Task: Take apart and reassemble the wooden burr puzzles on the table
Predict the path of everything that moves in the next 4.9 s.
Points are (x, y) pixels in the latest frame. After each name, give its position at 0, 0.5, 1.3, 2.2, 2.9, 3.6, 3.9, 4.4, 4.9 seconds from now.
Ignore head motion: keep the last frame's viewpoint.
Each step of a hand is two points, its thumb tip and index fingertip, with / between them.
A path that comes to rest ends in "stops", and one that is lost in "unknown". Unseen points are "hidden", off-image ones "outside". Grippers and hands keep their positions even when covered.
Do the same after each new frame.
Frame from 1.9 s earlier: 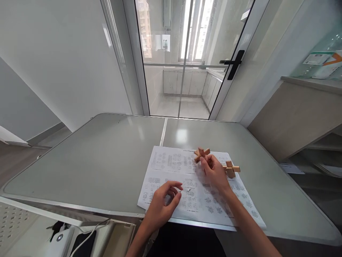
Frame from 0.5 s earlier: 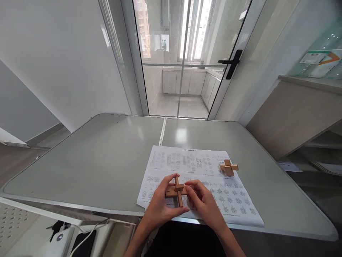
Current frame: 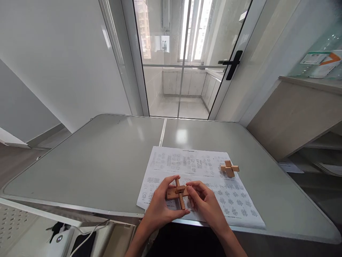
dark flat wooden piece with side notch: (178, 192) (179, 193) (195, 173) (187, 179) stops
dark flat wooden piece with closed slot: (180, 189) (182, 188) (181, 187) (174, 187) (177, 186) (179, 180) (179, 181) (174, 177) (186, 162)
dark flat wooden piece with side notch: (180, 194) (182, 197) (181, 198) (171, 190) (173, 191) (169, 187) (168, 190) (163, 189) (162, 188)
left hand: (188, 214)/(181, 178) (190, 219)/(183, 181) (189, 217)/(177, 176) (172, 190)/(169, 172) (173, 192)/(169, 173) (172, 185)/(178, 182) (172, 185)/(176, 193) (166, 183)/(168, 196) (163, 184)/(164, 198)
right hand: (189, 186)/(185, 188) (190, 186)/(187, 188) (204, 173)/(201, 174) (189, 182)/(189, 176) (179, 194)/(171, 177) (183, 185)/(179, 167) (183, 186)/(179, 172) (179, 181)/(176, 171) (186, 165)/(185, 163)

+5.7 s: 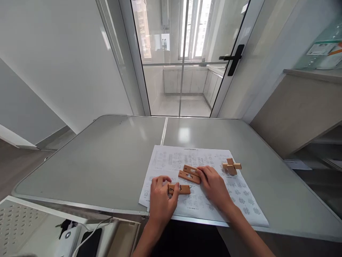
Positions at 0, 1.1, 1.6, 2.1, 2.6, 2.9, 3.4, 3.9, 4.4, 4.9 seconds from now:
dark flat wooden piece with side notch: (189, 177) (192, 173) (174, 162) (167, 156) (162, 154) (161, 154) stops
dark flat wooden piece with closed slot: (193, 171) hidden (175, 159) (168, 153) (164, 151) stops
dark flat wooden piece with side notch: (179, 189) hidden hidden hidden hidden (155, 158) (157, 160) stops
light notched wooden block: (231, 166) (231, 166) (231, 166) (231, 166) (231, 166) (231, 166) (199, 170) (172, 182) (176, 185) (177, 184)
light notched wooden block: (231, 166) (231, 166) (231, 166) (231, 166) (231, 166) (231, 166) (199, 170) (172, 182) (176, 183) (177, 181)
light notched wooden block: (230, 168) (230, 168) (230, 168) (230, 168) (230, 168) (230, 168) (199, 171) (172, 183) (176, 188) (177, 187)
left hand: (176, 183)/(176, 191) (201, 179)/(197, 164) (183, 164)/(179, 154) (174, 155)/(171, 147) (169, 153)/(166, 145) (176, 156)/(174, 146) (184, 183)/(184, 173) (180, 189)/(174, 170) (184, 198)/(177, 172) (181, 195)/(176, 171)
right hand: (199, 170)/(195, 171) (204, 169)/(199, 166) (202, 171)/(198, 167) (201, 172)/(198, 168) (210, 172)/(206, 169) (231, 167)/(238, 158) (198, 176)/(201, 164) (178, 191)/(173, 177) (182, 184)/(179, 182) (184, 187)/(181, 183)

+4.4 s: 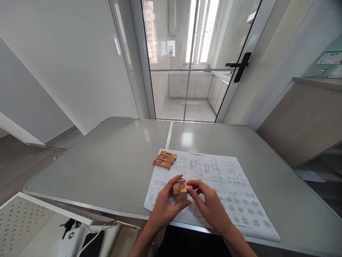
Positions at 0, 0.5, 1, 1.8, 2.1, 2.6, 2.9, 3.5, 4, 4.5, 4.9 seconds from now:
light notched wooden block: (183, 189) (184, 188) (183, 189) (188, 195) (188, 196) (187, 194) (184, 191) (197, 187) (196, 192) stops
light notched wooden block: (182, 187) (183, 185) (182, 186) (187, 191) (188, 191) (185, 187) (182, 183) (175, 177) (178, 181) (186, 193) (210, 185)
light notched wooden block: (183, 192) (184, 192) (183, 192) (186, 199) (187, 201) (186, 198) (183, 193) (172, 180) (174, 183) (178, 191) (187, 189)
left hand: (190, 204)/(183, 176) (188, 200)/(183, 175) (178, 188)/(182, 175) (187, 208)/(187, 179) (191, 212)/(188, 181) (191, 212)/(183, 177) (187, 202)/(181, 174) (168, 176)/(172, 169) (172, 180)/(173, 172) (176, 187)/(180, 177) (191, 199)/(182, 176)
right hand: (188, 188)/(185, 187) (191, 192)/(188, 188) (188, 204)/(188, 185) (189, 201)/(184, 211) (188, 199)/(185, 200) (187, 195)/(184, 195) (190, 198)/(183, 186) (194, 185)/(195, 182) (186, 194)/(188, 173) (184, 205)/(182, 181) (208, 194)/(206, 174)

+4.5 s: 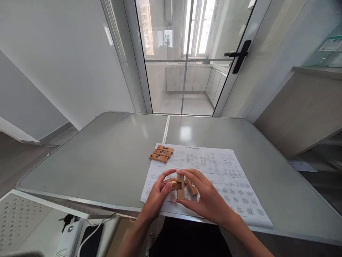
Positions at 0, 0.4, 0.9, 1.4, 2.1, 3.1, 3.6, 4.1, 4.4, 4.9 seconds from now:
light notched wooden block: (191, 186) (191, 186) (191, 184) (192, 185) (153, 170) (157, 165) stops
light notched wooden block: (181, 186) (206, 178) (197, 184) (197, 184) (157, 166) (158, 161) stops
light notched wooden block: (173, 185) (182, 182) (186, 187) (188, 187) (151, 174) (155, 169) stops
left hand: (171, 181)/(176, 171) (187, 192)/(177, 170) (193, 199)/(192, 174) (202, 195)/(195, 176) (160, 170)/(152, 162) (155, 174)/(145, 165) (152, 180)/(147, 184) stops
right hand: (179, 198)/(176, 174) (203, 187)/(202, 168) (198, 194)/(190, 171) (215, 195)/(211, 179) (215, 194)/(210, 185) (215, 194)/(210, 186) (216, 194)/(211, 186) (221, 189)/(217, 188) stops

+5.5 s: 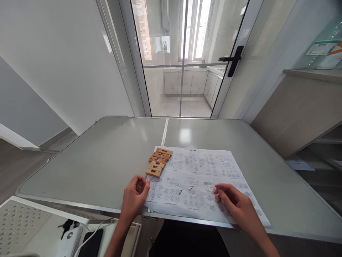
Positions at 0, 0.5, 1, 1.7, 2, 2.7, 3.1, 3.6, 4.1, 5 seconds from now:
dark flat wooden piece with side notch: (161, 156) (161, 156) (161, 156) (171, 151) (172, 150) (186, 167) (191, 174) (200, 176) stops
dark flat wooden piece with closed slot: (164, 151) (164, 151) (164, 151) (170, 145) (171, 144) (193, 162) (197, 168) (196, 170) (198, 169) (199, 167)
dark flat wooden piece with side notch: (158, 160) (158, 160) (162, 159) (168, 156) (168, 155) (180, 169) (186, 176) (186, 180) (181, 183) (188, 175)
left hand: (150, 181)/(146, 186) (167, 167)/(150, 154) (167, 161)/(158, 148) (178, 159)/(173, 149) (190, 160)/(180, 144) (204, 187)/(207, 170) (197, 186)/(188, 160) (193, 188)/(186, 163) (184, 194)/(188, 169) (186, 182)/(189, 191)
right hand: (218, 190)/(215, 191) (218, 190)/(214, 190) (219, 190)/(214, 190) (219, 190)/(214, 190) (219, 189)/(214, 190) (218, 188)/(214, 189) (210, 184)/(207, 181) (196, 171)/(198, 170) (200, 172)/(203, 177) (202, 174)/(198, 173)

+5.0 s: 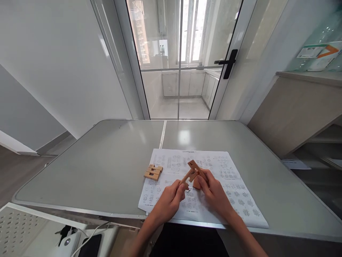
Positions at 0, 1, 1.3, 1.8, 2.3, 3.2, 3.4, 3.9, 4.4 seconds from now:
dark flat wooden piece with closed slot: (196, 169) (194, 174) (187, 183) (183, 185) (183, 185) (182, 187) (181, 185) (180, 184) (177, 180)
dark flat wooden piece with side notch: (185, 178) (187, 180) (188, 181) (186, 181) (187, 183) (184, 182) (183, 181) (182, 180) (178, 176)
left hand: (184, 185)/(187, 194) (184, 186)/(188, 193) (186, 187)/(185, 197) (183, 186)/(187, 194) (184, 188)/(186, 195) (181, 186)/(183, 196) (181, 185)/(182, 195) (180, 185)/(182, 192) (179, 183)/(181, 191)
right hand: (199, 176)/(196, 175) (197, 183)/(191, 168) (194, 193)/(184, 177) (192, 197)/(180, 178) (192, 199)/(180, 180) (192, 199)/(188, 190) (199, 196)/(196, 189) (192, 184)/(199, 166) (199, 182)/(203, 171)

